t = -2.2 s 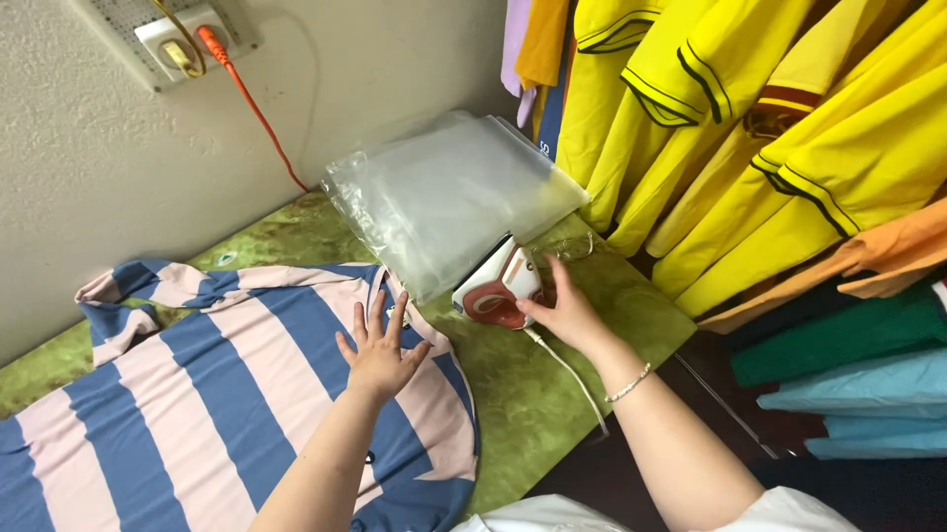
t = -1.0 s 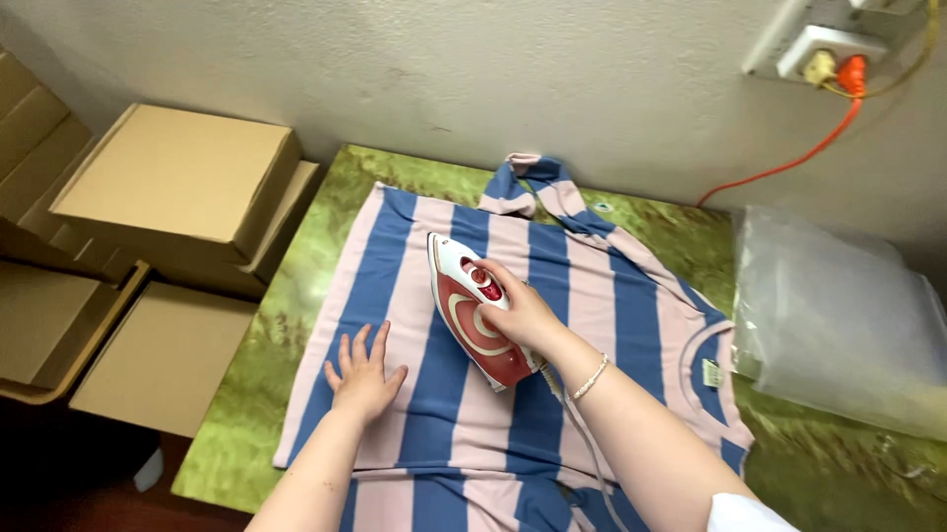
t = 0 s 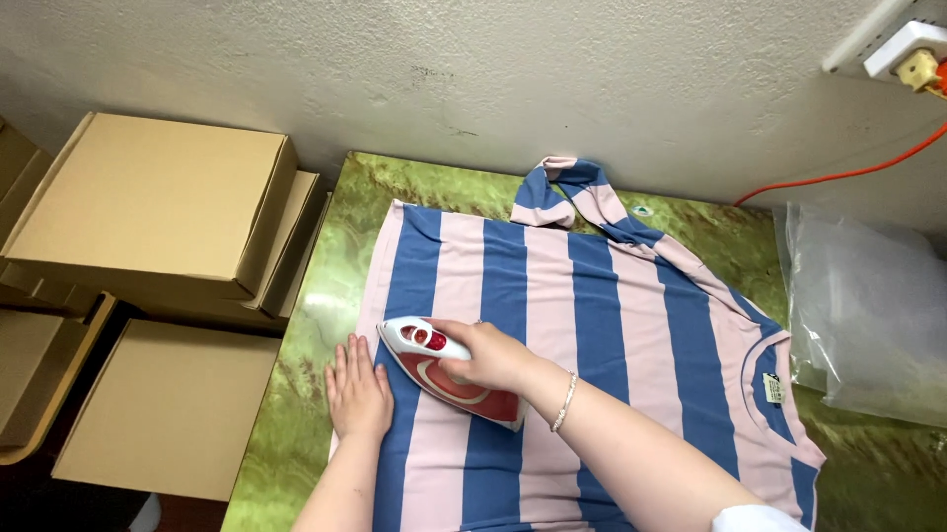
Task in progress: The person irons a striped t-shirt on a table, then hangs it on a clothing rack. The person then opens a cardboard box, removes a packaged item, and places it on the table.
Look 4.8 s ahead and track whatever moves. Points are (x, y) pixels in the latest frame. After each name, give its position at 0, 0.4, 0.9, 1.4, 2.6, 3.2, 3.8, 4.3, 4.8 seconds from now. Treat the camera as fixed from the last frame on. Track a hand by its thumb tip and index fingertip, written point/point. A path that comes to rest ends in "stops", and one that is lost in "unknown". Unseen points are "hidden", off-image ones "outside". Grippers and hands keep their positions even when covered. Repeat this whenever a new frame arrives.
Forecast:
red and white steam iron: (448, 372) (447, 366) (577, 344) (571, 371) (734, 409) (846, 405) (795, 395) (485, 386) (562, 369)
left hand: (379, 367)/(360, 337) (376, 365)/(369, 335) (373, 363)/(367, 335) (488, 360)/(478, 319) (601, 394)/(564, 341) (617, 401)/(567, 337) (585, 390)/(553, 341) (415, 351)/(402, 319) (412, 356)/(393, 319)
right hand: (446, 362)/(423, 323) (441, 357)/(431, 314) (578, 324)/(585, 292) (569, 347)/(570, 314) (722, 391)/(718, 353) (847, 387)/(841, 352) (783, 381)/(788, 349) (476, 371)/(473, 326) (559, 356)/(565, 319)

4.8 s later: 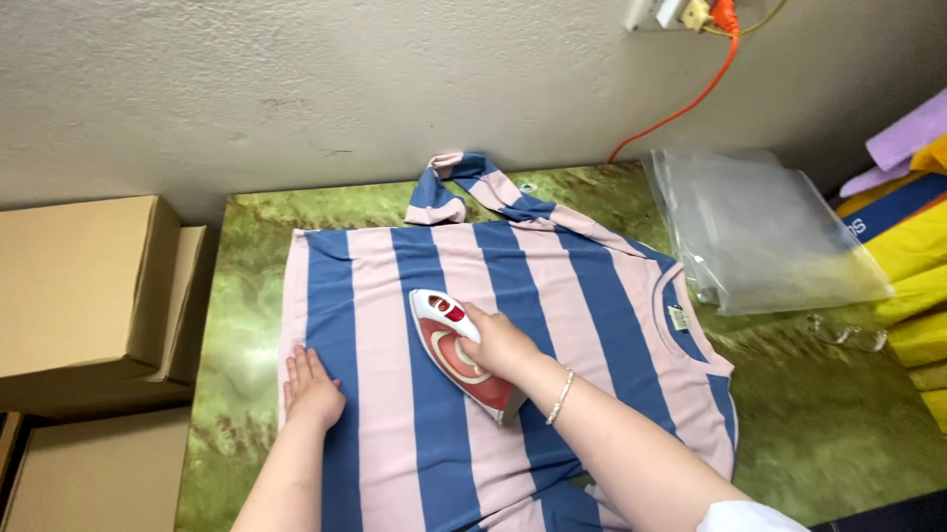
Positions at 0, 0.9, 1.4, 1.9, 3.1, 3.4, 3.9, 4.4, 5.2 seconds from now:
red and white steam iron: (463, 353) (669, 331) (733, 337) (796, 314) (813, 372) stops
blue and pink striped shirt: (491, 362) (491, 362) (491, 362) (491, 362) (491, 362) (491, 362) (492, 377) (480, 418) (474, 408)
left hand: (337, 382)/(310, 351) (522, 358)/(491, 318) (520, 357)/(489, 316) (505, 359)/(479, 322) (491, 392)/(480, 363) (389, 383)/(373, 357) (349, 393)/(341, 391) (326, 428)/(313, 450) (363, 372)/(339, 350)
right hand: (459, 342)/(462, 306) (676, 319)/(672, 287) (759, 341)/(755, 336) (801, 352)/(820, 344) (741, 384)/(791, 399) (590, 336)/(600, 327) (598, 350)/(602, 329) (598, 369)/(610, 378) (564, 319)/(559, 305)

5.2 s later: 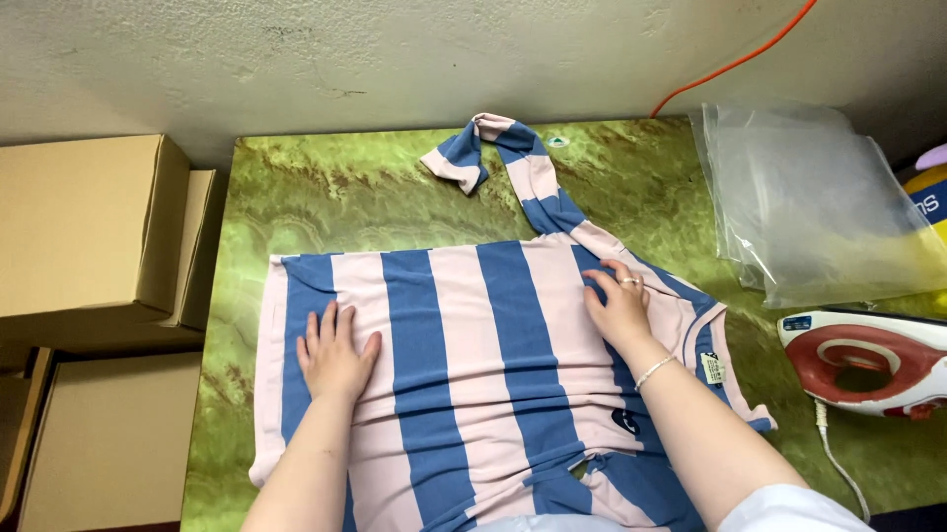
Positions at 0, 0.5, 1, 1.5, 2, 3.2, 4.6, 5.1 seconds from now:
blue and pink striped shirt: (488, 377) (476, 373) (473, 370) (470, 361) (475, 360) (483, 362) (484, 359) (508, 343)
left hand: (376, 334)/(352, 311) (373, 338)/(351, 309) (370, 338)/(349, 309) (371, 338)/(350, 309) (368, 338)/(344, 307) (280, 303)/(270, 308) (285, 272)/(276, 241) (441, 330)/(428, 290)
right hand: (588, 291)/(585, 276) (572, 234)/(560, 224) (584, 213)/(579, 202) (620, 186)/(631, 189) (620, 257)/(636, 240) (577, 304)/(584, 276) (573, 300)/(583, 274) (605, 289)/(616, 255)

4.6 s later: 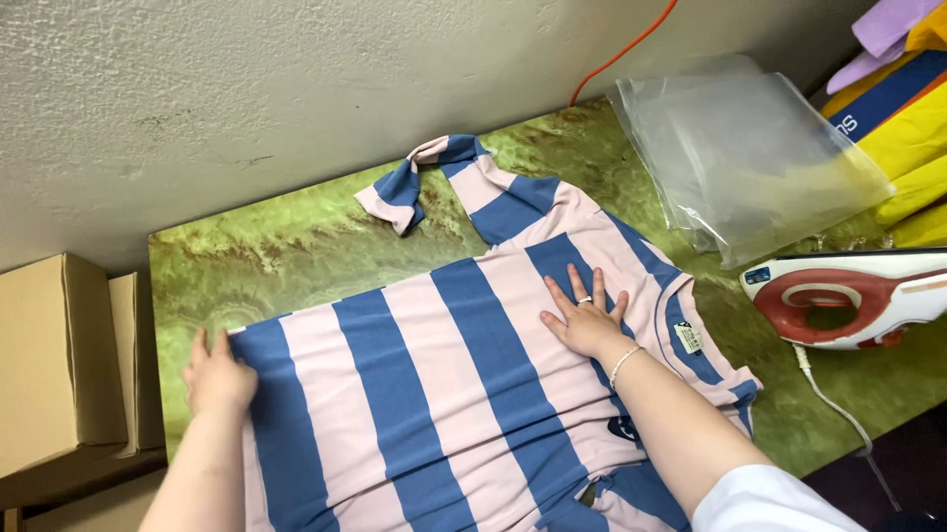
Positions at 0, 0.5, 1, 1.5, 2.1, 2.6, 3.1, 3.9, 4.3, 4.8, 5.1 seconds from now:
red and white steam iron: (840, 300) (840, 300) (840, 300) (843, 283) (804, 261) (519, 333) (379, 418) (372, 369) (362, 391) (396, 354) (526, 318)
left hand: (240, 364)/(223, 332) (420, 381)/(395, 343) (700, 322)/(696, 266) (865, 299)/(868, 237) (727, 313)/(703, 265) (481, 387)/(457, 352) (345, 459)/(305, 436) (356, 472)/(308, 452) (317, 433)/(269, 417) stops
right hand: (545, 313)/(548, 282) (572, 297)/(574, 258) (909, 259)/(940, 219) (860, 306)/(924, 265) (827, 255)/(850, 265) (523, 340)/(528, 303) (387, 420)/(332, 396) (348, 364)/(346, 327) (346, 398)/(312, 360) (376, 350)/(363, 309) (524, 310)/(509, 262)

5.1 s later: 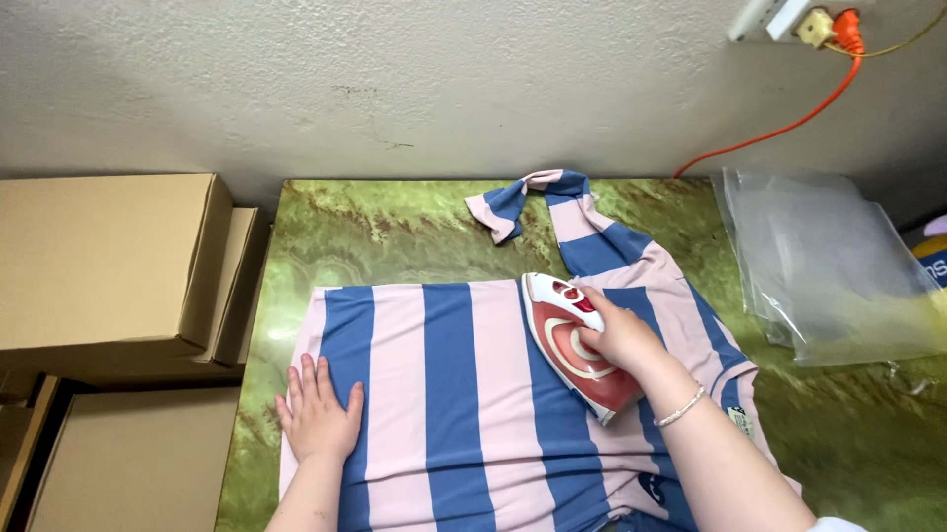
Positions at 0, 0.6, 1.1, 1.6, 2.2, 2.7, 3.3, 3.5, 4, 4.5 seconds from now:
red and white steam iron: (577, 344) (501, 369) (649, 366) (713, 368) (697, 407) (808, 401) outside outside stops
blue and pink striped shirt: (511, 399) (511, 399) (511, 399) (511, 399) (511, 399) (511, 399) (511, 399) (511, 399) (511, 399) (540, 430)
left hand: (357, 386)/(320, 358) (437, 377)/(399, 339) (438, 381)/(404, 342) (435, 378)/(400, 339) (564, 414)/(526, 365) (560, 410)/(525, 364) (553, 400)/(537, 377) (554, 400)/(539, 381) (560, 407)/(544, 383) (546, 449)/(544, 423)
right hand: (582, 333)/(578, 288) (499, 353)/(489, 311) (657, 353)/(656, 305) (722, 350)/(725, 311) (682, 401)/(648, 354) (791, 389)/(783, 355) (916, 426)/(943, 424) (903, 447)/(938, 438) (858, 439)/(907, 472) (713, 383)/(692, 358)

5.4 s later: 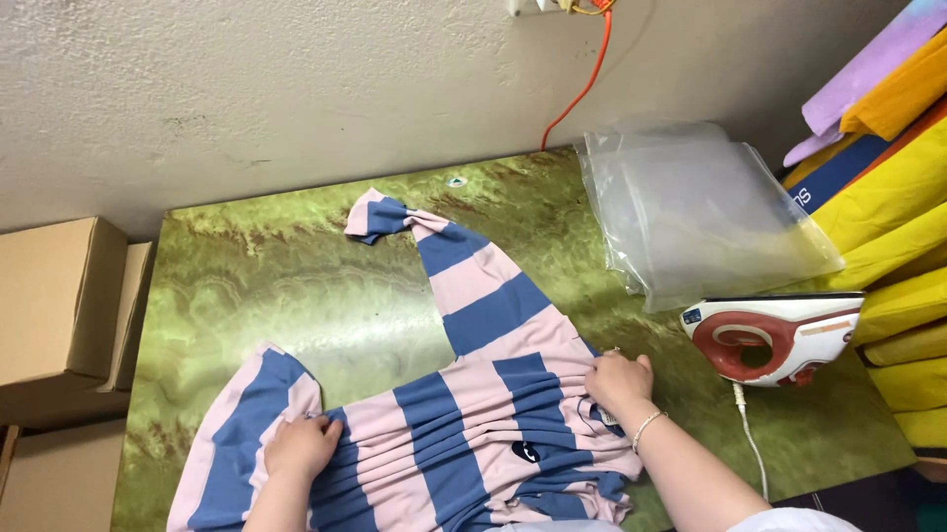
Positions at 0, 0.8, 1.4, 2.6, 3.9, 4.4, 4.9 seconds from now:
blue and pink striped shirt: (429, 429) (436, 421) (436, 421) (422, 409) (428, 377) (437, 389) (426, 383)
left hand: (336, 419)/(335, 430) (415, 350)/(417, 341) (407, 317)/(395, 316) (360, 302)/(349, 269) (253, 244)/(255, 227) (260, 272)/(248, 237) (375, 289)/(368, 260)
right hand: (599, 371)/(591, 374) (551, 374)/(553, 336) (557, 372)/(553, 337) (494, 359)/(504, 305) (498, 345)/(496, 279) stops

